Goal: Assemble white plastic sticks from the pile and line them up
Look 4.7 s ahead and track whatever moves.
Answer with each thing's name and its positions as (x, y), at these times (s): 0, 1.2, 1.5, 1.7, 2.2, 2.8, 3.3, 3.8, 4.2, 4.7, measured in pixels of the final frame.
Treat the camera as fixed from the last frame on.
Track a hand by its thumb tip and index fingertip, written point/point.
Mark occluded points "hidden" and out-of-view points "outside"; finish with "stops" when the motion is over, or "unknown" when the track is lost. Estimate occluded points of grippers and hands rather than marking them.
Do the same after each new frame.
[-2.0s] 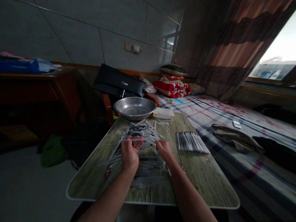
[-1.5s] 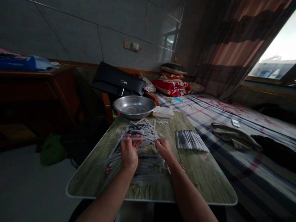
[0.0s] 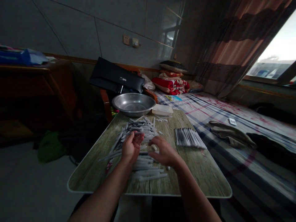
white plastic stick: (168, 166) (168, 166) (168, 166) (176, 146) (160, 141) hidden hidden hidden hidden hidden
right hand: (149, 154)/(148, 147) (139, 157)/(141, 147) (161, 150)/(161, 145) (182, 151)/(179, 149) (165, 146)/(163, 144) (148, 173)/(147, 174) (154, 161)/(153, 162) (164, 138)/(159, 137) (152, 140)/(151, 140) (151, 140)/(150, 139)

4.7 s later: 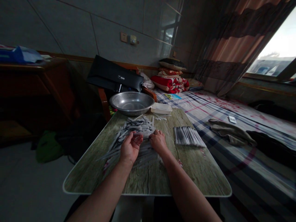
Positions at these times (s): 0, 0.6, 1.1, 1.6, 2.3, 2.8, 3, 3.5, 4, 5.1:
white plastic pen barrel: (136, 134) (138, 135) (141, 135) (143, 134) (144, 136) (145, 136) (144, 135) (144, 136) (139, 137) (146, 144)
left hand: (133, 134)/(134, 133) (133, 133)/(135, 133) (137, 132)/(137, 133) (139, 132)/(138, 133) (140, 134)/(140, 134) (141, 135)/(140, 135) (141, 135)/(141, 135) (141, 135)/(140, 136) (136, 134)/(136, 135) (150, 142)/(152, 142)
right hand: (150, 139)/(149, 138) (149, 140)/(150, 139) (155, 134)/(156, 134) (155, 135)/(155, 133) (155, 134)/(155, 138) (155, 133)/(156, 139) (157, 133)/(156, 139) (155, 135)/(156, 139) (161, 132)/(159, 136) (162, 135)/(161, 131)

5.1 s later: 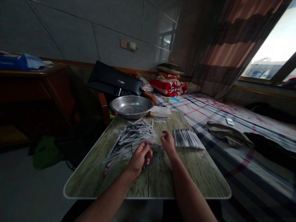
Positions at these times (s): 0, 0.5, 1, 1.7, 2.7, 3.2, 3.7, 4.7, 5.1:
white plastic pen barrel: (146, 147) (151, 145) (152, 143) (154, 144) (153, 140) (176, 135) (187, 137) hidden hidden
left hand: (151, 144)/(152, 145) (153, 146)/(155, 149) (154, 146)/(155, 147) (157, 149)/(160, 149) (155, 145)/(156, 147) (154, 148)/(154, 145) (155, 149)/(155, 147) (155, 149)/(156, 148) (139, 138)/(140, 137)
right hand: (162, 137)/(161, 134) (157, 136)/(156, 137) (155, 138)/(155, 139) (158, 136)/(149, 146) (156, 137)/(150, 139) (184, 137)/(186, 136) (191, 140)/(191, 140) (184, 141)/(187, 140) (161, 139)/(161, 138)

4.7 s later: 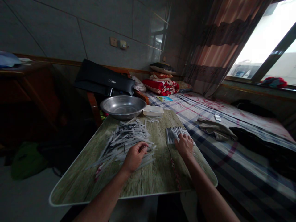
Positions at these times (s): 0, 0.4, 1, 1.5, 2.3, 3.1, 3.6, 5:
white plastic pen barrel: hidden hidden hidden (125, 138) (128, 143) (130, 145) (133, 150) (136, 147)
thin pen refill: hidden hidden hidden hidden hidden (143, 138) (148, 131) (143, 136)
left hand: (147, 148)/(148, 147) (131, 138)/(132, 138) (131, 138)/(131, 137) (126, 136)/(129, 137) (125, 136)/(127, 134) (130, 137)/(131, 135) (137, 141)/(138, 137) (141, 143)/(141, 136)
right hand: (176, 139)/(178, 138) (154, 138)/(154, 137) (149, 138)/(147, 137) (145, 140)/(143, 137) (146, 141)/(144, 140) (147, 140)/(144, 139) (156, 131)/(157, 133) (148, 137)/(145, 136)

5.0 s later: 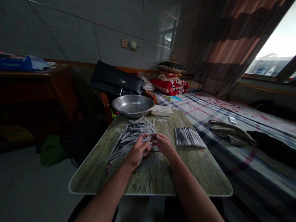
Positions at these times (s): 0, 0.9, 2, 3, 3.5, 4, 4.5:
white plastic pen barrel: (145, 146) (130, 145) (136, 145) (147, 140) (148, 141) (148, 142) (150, 144)
left hand: (150, 142)/(150, 135) (132, 133)/(132, 131) (139, 134)/(140, 131) (151, 141)/(152, 141) (151, 142)/(152, 143) (151, 143)/(151, 144) (152, 146)/(153, 147)
right hand: (157, 136)/(153, 135) (158, 135)/(154, 132) (152, 129)/(151, 128) (153, 136)/(152, 134) (153, 137)/(152, 135) (152, 138)/(151, 138) (153, 135)/(154, 143)

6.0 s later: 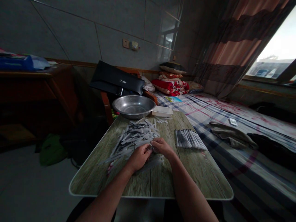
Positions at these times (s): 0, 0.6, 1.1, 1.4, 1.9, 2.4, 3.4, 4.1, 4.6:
white plastic pen barrel: (149, 147) (144, 145) (134, 150) (133, 147) (131, 140) (134, 138) (147, 145) (146, 147) (145, 148)
left hand: (153, 150)/(153, 151) (148, 145)/(150, 142) (136, 135)/(135, 133) (133, 136)/(130, 134) (135, 136)/(133, 136) (137, 135)/(136, 137) (143, 138)/(146, 144) (148, 146)/(149, 147) (147, 147)/(150, 149)
right hand: (151, 142)/(155, 146) (153, 134)/(154, 143) (162, 139)/(159, 138) (158, 145)/(158, 142) (157, 143)/(157, 143) (154, 136)/(155, 138) (154, 141)/(153, 142) (153, 144)/(151, 144) (152, 145)/(152, 145)

